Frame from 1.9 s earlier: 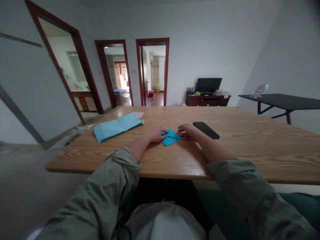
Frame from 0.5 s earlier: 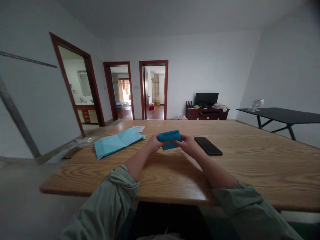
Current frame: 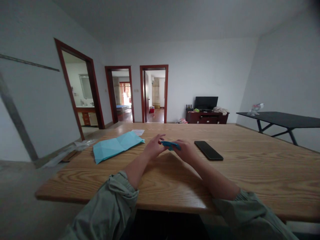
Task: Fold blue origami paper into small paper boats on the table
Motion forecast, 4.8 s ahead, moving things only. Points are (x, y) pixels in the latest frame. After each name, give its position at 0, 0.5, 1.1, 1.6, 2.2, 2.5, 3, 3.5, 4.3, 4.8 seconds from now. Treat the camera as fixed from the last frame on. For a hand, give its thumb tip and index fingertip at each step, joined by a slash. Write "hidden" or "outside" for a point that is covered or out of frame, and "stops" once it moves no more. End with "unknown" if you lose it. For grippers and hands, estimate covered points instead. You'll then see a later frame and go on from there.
bright blue origami paper boat: (170, 145) (167, 142) (168, 142) (168, 152) (167, 153) (166, 153) (167, 154) (168, 154) (167, 149) (168, 143)
left hand: (169, 148)/(167, 137) (162, 145)/(163, 144) (165, 146)/(164, 142) (161, 157)/(165, 152) (165, 152)/(158, 159) (163, 152)/(157, 157) (166, 156)/(166, 152) (171, 159)/(171, 152) (168, 155)/(167, 147) (165, 145)/(164, 142)
right hand: (172, 147)/(170, 147) (176, 143)/(172, 136) (174, 146)/(173, 146) (175, 156)/(171, 155) (172, 151)/(175, 159) (172, 152)/(172, 153) (173, 154)/(172, 155) (172, 154)/(173, 153) (171, 152)/(170, 148) unknown

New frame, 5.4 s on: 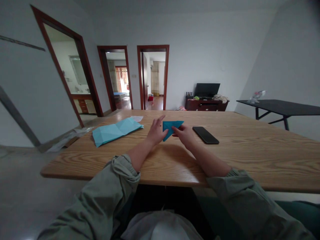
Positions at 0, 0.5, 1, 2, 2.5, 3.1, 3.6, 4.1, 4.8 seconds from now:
left hand: (168, 130)/(165, 117) (172, 131)/(173, 120) (171, 132)/(172, 120) (171, 135)/(170, 121) (174, 140)/(174, 126) (170, 137)/(169, 128) (169, 136)/(170, 127) (165, 129)/(167, 124) (169, 129)/(166, 122)
right hand: (172, 127)/(172, 127) (171, 131)/(167, 125) (169, 130)/(168, 123) (169, 132)/(168, 124) (168, 134)/(167, 128) (168, 134)/(167, 130) (171, 132)/(170, 131) (174, 131)/(169, 125) (175, 131)/(168, 125)

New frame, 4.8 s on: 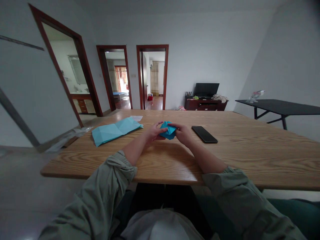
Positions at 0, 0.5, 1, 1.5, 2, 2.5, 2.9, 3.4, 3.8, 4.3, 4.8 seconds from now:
bright blue origami paper boat: (168, 130) (165, 129) (167, 126) (167, 130) (167, 133) (167, 134) (166, 134) (167, 135) (167, 134) (165, 138) (164, 140)
left hand: (168, 128)/(165, 122) (167, 130)/(162, 122) (168, 133)/(166, 128) (169, 133)/(167, 132) (169, 132)/(168, 132) (168, 131)/(167, 132) (168, 130)/(165, 134) (168, 132)/(166, 133) (168, 132)/(167, 132) (164, 133)/(164, 132) (160, 136)/(162, 135)
right hand: (174, 131)/(167, 125) (172, 130)/(168, 122) (168, 131)/(170, 128) (169, 129)/(168, 131) (169, 129)/(166, 132) (170, 128)/(168, 131) (169, 130)/(168, 132) (168, 130)/(167, 128) (168, 130)/(167, 129) (170, 131)/(170, 133) (173, 133)/(171, 135)

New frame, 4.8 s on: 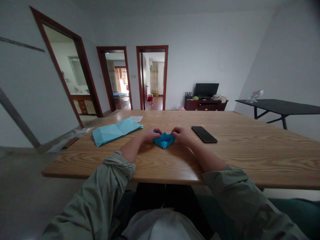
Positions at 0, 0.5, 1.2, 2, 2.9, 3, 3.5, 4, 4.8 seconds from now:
bright blue origami paper boat: (164, 140) (164, 139) (164, 139) (165, 139) (166, 140) (166, 140) (167, 136) (155, 121) (156, 123)
left hand: (160, 137)/(162, 135) (155, 138)/(161, 135) (152, 139)/(159, 137) (151, 139)/(159, 138) (157, 130)/(159, 131) (156, 131)/(158, 131) (158, 136)/(158, 135) (153, 125)/(152, 122) (138, 131)/(134, 126)
right hand: (173, 133)/(171, 135) (176, 133)/(173, 135) (177, 135)/(172, 137) (178, 136)/(173, 138) (176, 131)/(173, 130) (177, 131)/(173, 130) (181, 126)/(179, 123) (181, 127)/(180, 124) (178, 130)/(176, 129)

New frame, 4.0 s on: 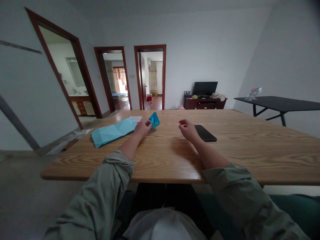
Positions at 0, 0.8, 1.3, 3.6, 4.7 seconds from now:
light blue paper sheet: (115, 132) (113, 131) hidden (166, 148) (161, 145)
left hand: (152, 125)/(151, 122) (137, 131)/(133, 126) unknown
right hand: (179, 126)/(178, 123) (177, 129)/(175, 128) (176, 131)/(175, 130) (166, 133)/(164, 131) (173, 141)/(170, 134)

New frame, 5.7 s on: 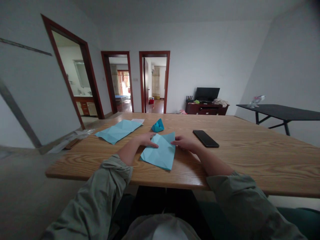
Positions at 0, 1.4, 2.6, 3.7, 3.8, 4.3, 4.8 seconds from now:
light blue paper sheet: (160, 151) (170, 125) (167, 126) (166, 130) (166, 130) (164, 132) (168, 127)
left hand: (157, 148)/(157, 135) (156, 127)/(158, 123) (161, 134)/(158, 133) (161, 128)/(157, 134) (159, 126)/(155, 132) (157, 125)/(154, 128) (157, 123)/(153, 127)

